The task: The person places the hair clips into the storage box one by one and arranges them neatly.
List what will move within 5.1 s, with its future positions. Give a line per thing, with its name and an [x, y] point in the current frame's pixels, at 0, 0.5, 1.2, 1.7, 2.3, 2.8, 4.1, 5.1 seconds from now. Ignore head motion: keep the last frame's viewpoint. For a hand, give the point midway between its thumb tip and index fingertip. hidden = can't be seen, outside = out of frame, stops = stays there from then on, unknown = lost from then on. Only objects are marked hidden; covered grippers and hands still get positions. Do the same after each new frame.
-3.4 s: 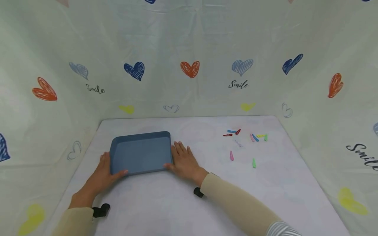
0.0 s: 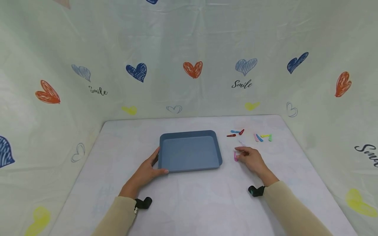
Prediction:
pink hair clip: [236, 156] [235, 156] [234, 156] [234, 149] [207, 143] [185, 139] [168, 149] [168, 150]
right hand: [236, 153] [236, 155] [234, 156] [233, 147] [205, 141] [184, 138] [165, 147] [165, 147]

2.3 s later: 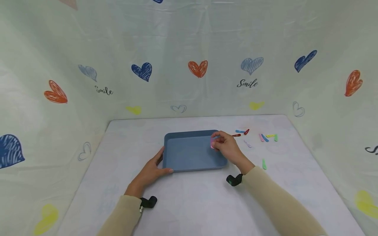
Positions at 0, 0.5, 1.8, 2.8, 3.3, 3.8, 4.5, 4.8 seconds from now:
pink hair clip: [212, 143] [190, 139] [172, 148] stops
right hand: [210, 141] [188, 137] [169, 146] [170, 146] [174, 141] [190, 137] [252, 142] [268, 154]

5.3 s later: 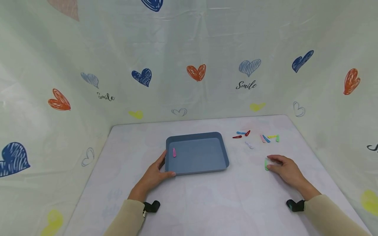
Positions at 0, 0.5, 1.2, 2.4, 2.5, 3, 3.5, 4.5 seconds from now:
green hair clip: [266, 165] [266, 163] [265, 162] [229, 143] [223, 143] [202, 140] [188, 143] [178, 150]
right hand: [267, 163] [266, 165] [266, 163] [228, 141] [223, 140] [202, 138] [186, 141] [176, 147]

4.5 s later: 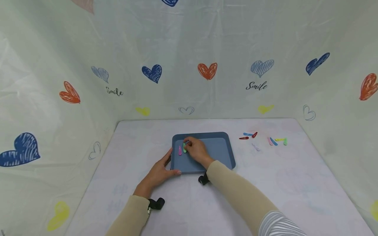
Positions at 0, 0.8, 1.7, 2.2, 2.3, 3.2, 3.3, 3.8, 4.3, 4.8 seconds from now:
right hand: [182, 145] [180, 148] [180, 148] [180, 147] [180, 146] [192, 138] [197, 137] [232, 131] [259, 139] [258, 143]

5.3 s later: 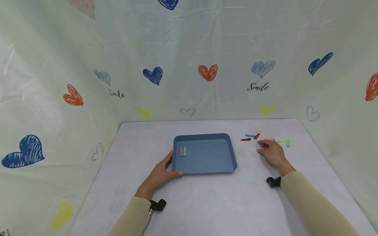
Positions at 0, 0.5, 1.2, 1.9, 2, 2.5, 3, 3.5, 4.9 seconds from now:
pale lavender hair clip: [258, 147] [257, 146] [251, 144] [230, 139] [224, 138] [209, 139] [196, 142] [190, 147] [188, 151]
right hand: [258, 147] [257, 146] [252, 141] [230, 135] [224, 135] [208, 136] [194, 140] [189, 144] [185, 149]

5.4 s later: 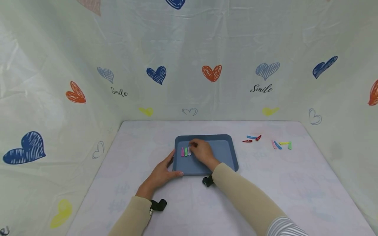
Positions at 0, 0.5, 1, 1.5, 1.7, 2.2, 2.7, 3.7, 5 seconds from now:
dark red hair clip: [247, 141] [247, 141] [247, 141] [247, 141] [247, 141] [247, 140] [247, 140] [243, 141] [231, 136]
right hand: [187, 146] [192, 141] [218, 130] [247, 131] [248, 135] [248, 139] [248, 140] [243, 141] [230, 134]

